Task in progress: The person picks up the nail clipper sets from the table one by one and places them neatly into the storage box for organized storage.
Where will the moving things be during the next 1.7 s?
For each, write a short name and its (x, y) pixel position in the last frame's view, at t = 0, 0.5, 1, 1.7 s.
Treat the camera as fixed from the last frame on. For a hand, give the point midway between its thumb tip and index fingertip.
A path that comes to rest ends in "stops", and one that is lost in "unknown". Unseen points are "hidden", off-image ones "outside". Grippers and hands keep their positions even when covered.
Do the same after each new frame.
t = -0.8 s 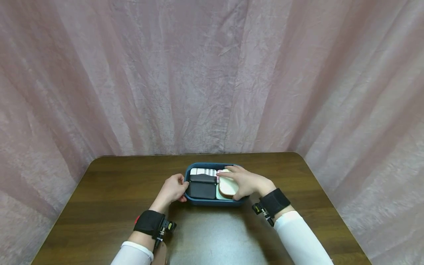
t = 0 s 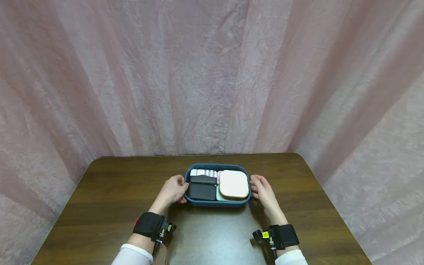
right hand: (249, 176) (245, 188) (245, 190) unknown

